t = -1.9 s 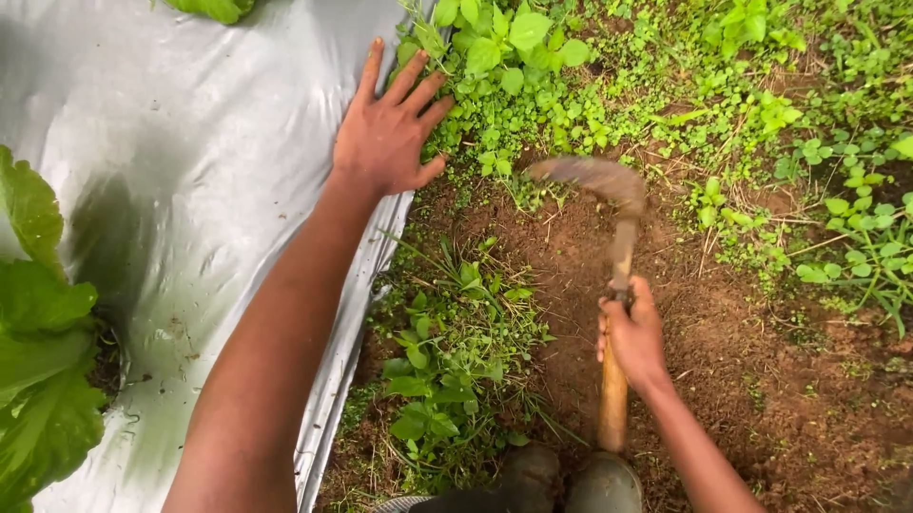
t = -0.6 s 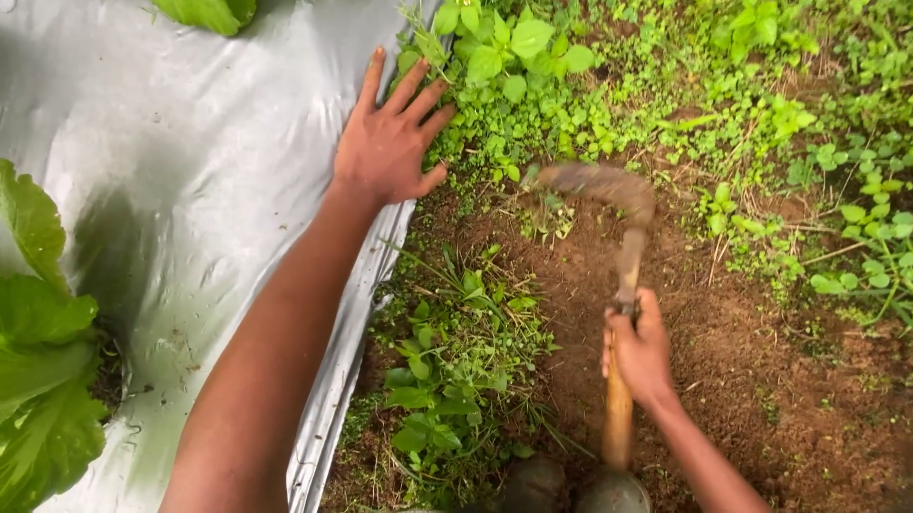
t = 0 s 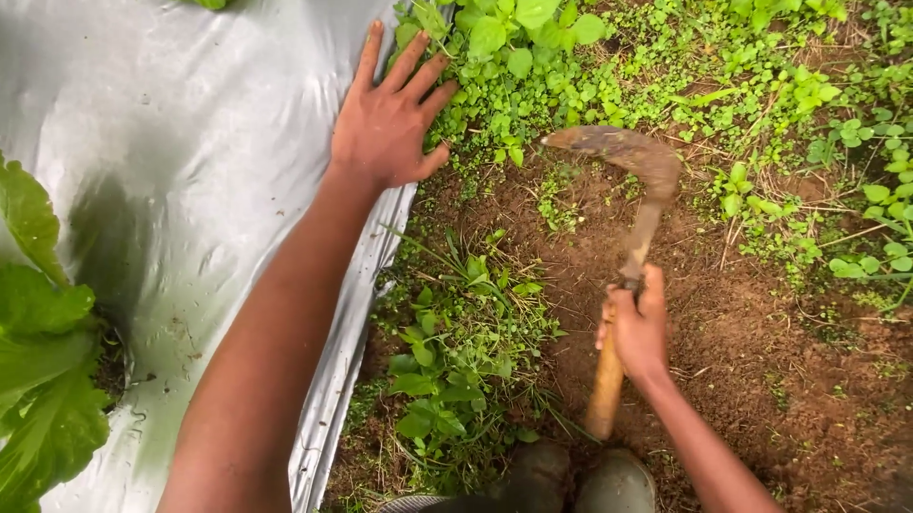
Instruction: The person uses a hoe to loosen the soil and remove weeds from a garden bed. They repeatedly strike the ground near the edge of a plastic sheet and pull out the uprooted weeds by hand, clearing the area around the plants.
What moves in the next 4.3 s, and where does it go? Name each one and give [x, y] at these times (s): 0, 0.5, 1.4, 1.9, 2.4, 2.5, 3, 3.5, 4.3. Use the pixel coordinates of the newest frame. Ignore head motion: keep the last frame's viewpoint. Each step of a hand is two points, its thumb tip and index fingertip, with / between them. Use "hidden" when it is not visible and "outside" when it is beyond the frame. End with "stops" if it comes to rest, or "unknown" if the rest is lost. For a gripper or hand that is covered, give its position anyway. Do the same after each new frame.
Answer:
curved hand hoe with wooden handle: [635, 256] [619, 308] [563, 330] [578, 331] [748, 298] [734, 283] [716, 288] [746, 297] [751, 306]
left hand: [465, 147]/[459, 79] [463, 148]/[459, 81] [580, 262]/[563, 210] [571, 287]/[536, 263] [556, 283]/[531, 261] [551, 282]/[530, 262] [548, 285]/[528, 266] [568, 290]/[540, 259] [573, 289]/[532, 263]
right hand: [616, 288]/[620, 276] [614, 349]/[614, 323] [546, 366]/[552, 353] [572, 367]/[570, 335] [702, 319]/[722, 296] [688, 313]/[705, 290] [679, 320]/[690, 295] [701, 322]/[720, 299] [720, 335]/[728, 311]

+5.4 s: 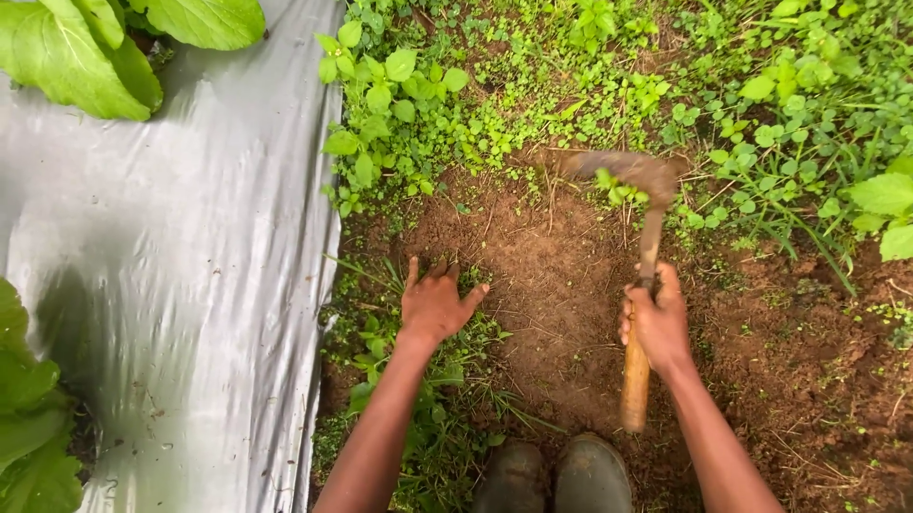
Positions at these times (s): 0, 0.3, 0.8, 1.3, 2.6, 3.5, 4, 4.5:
curved hand hoe with wooden handle: [648, 262] [637, 260] [609, 257] [611, 256] [571, 301] [597, 252] [594, 254] [579, 245]
right hand: [632, 289]/[634, 268] [624, 288]/[627, 267] [598, 278]/[594, 264] [593, 283]/[595, 270] [560, 329]/[559, 312] [574, 278]/[579, 267] [577, 275]/[579, 268] [566, 263]/[566, 255]

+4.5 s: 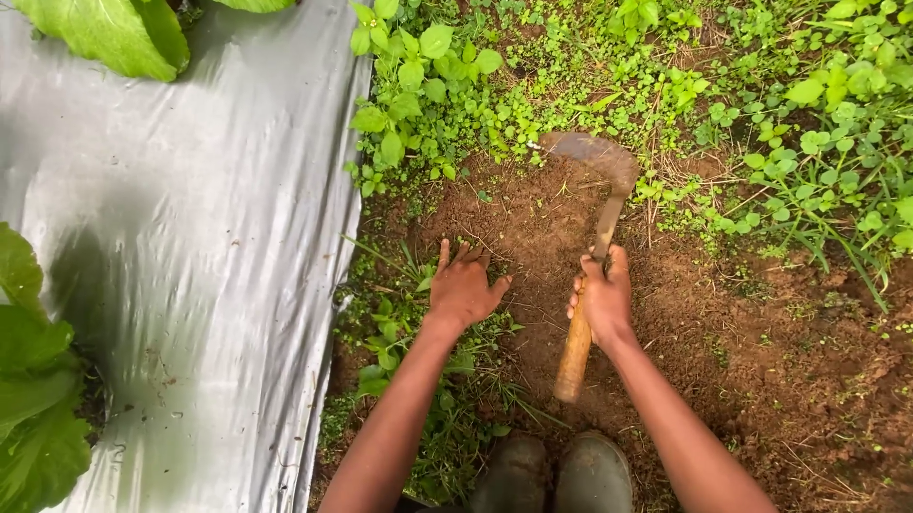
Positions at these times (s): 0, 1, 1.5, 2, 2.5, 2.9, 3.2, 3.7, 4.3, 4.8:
curved hand hoe with wooden handle: [602, 242] [593, 245] [600, 252] [590, 254] [581, 258] [568, 269] [566, 285] [561, 327] [582, 294] [591, 322]
right hand: [588, 259]/[587, 251] [584, 265]/[585, 256] [593, 272]/[593, 262] [583, 273]/[584, 265] [573, 277]/[572, 269] [565, 285]/[564, 275] [561, 304]/[559, 292] [560, 347]/[555, 329] [577, 310]/[573, 300] [583, 336]/[580, 323]

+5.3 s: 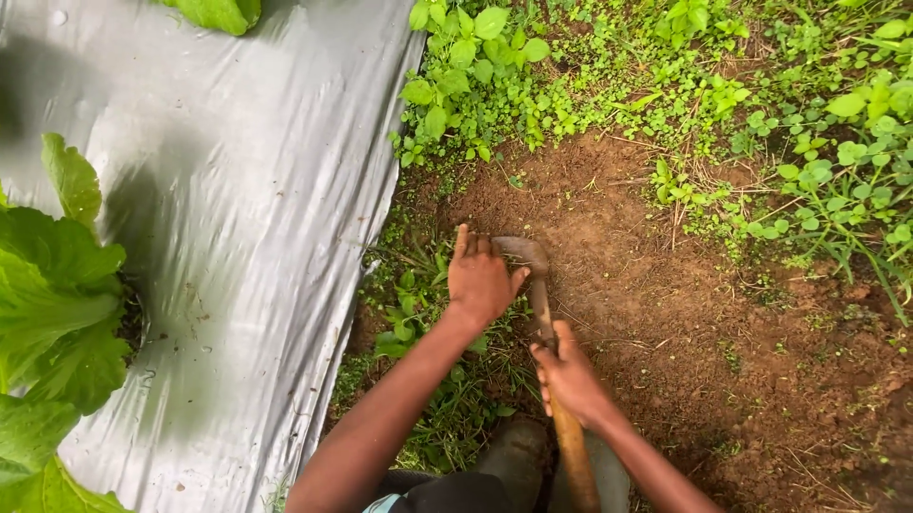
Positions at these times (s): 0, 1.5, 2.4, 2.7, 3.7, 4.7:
curved hand hoe with wooden handle: [545, 328] [647, 352] [644, 358] stops
left hand: [530, 271]/[488, 256] [784, 256]/[707, 204] outside outside [896, 258]/outside [719, 245]/[714, 245]
right hand: [538, 347]/[538, 330] [652, 384]/[660, 357] outside outside outside outside

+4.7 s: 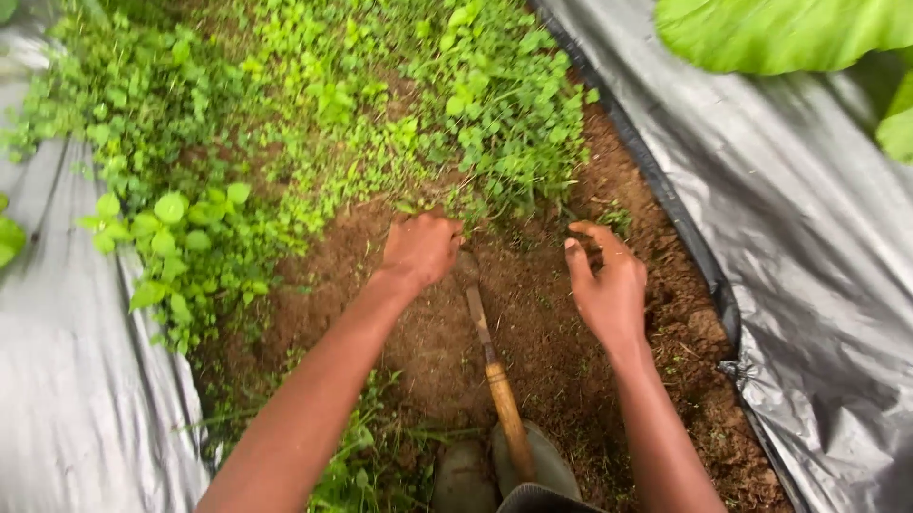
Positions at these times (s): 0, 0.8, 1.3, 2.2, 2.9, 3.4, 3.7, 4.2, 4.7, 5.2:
curved hand hoe with wooden handle: [486, 346] [486, 346] [486, 346] [583, 352] [719, 280] [682, 284] [640, 275] [649, 276] [658, 305] [626, 294]
left hand: [449, 245]/[452, 244] [593, 233]/[595, 176] [547, 187]/[540, 173] [563, 159]/[552, 121] [562, 164]/[567, 158] [565, 180]/[548, 178] [521, 203]/[538, 190] [517, 209]/[538, 194] [517, 205]/[538, 193] [508, 208]/[541, 190]
right hand: [573, 245]/[569, 228] [531, 321]/[533, 315] [520, 324]/[528, 315] [585, 394]/[580, 364] [689, 309]/[689, 305] [661, 313]/[663, 294] [625, 309]/[625, 291] [630, 309]/[633, 286] [631, 328]/[642, 297] [612, 323]/[615, 301]

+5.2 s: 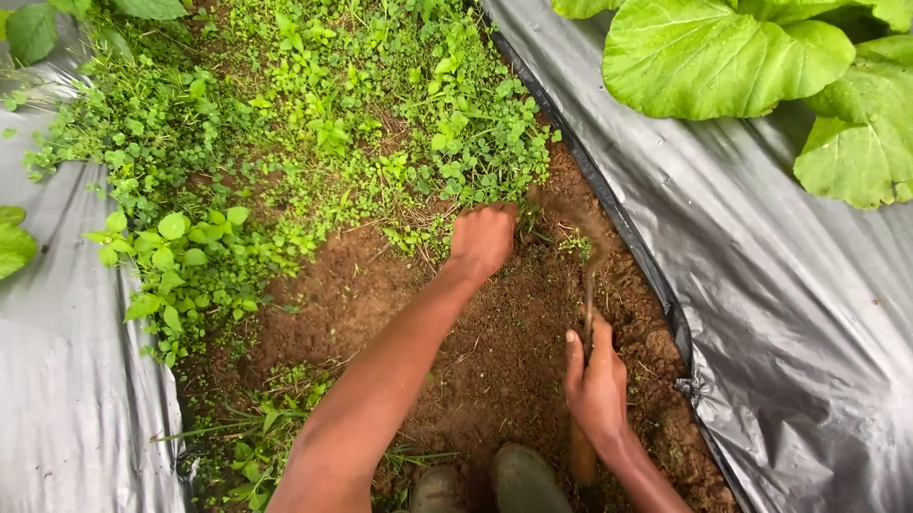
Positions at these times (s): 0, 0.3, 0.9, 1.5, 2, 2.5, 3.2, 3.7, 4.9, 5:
curved hand hoe with wooden handle: [588, 313] [609, 316] [615, 314] [591, 308] [608, 314] [586, 311] [598, 287] [592, 290] [571, 297] [584, 302]
left hand: [483, 233]/[513, 218] [512, 210]/[511, 228] [496, 228]/[502, 234] [478, 225]/[497, 226] [469, 225]/[493, 221] [502, 215]/[500, 204] [500, 222]/[507, 209] [478, 224]/[503, 209] [475, 227]/[498, 216] [480, 231]/[494, 223]
right hand: [573, 339]/[577, 320] [585, 341]/[596, 313] [592, 335]/[599, 310] [576, 328]/[581, 304] [588, 334]/[596, 310] [570, 337]/[579, 312] [580, 312]/[589, 278] [570, 313]/[578, 284] [559, 321]/[565, 293] [569, 327]/[571, 300]

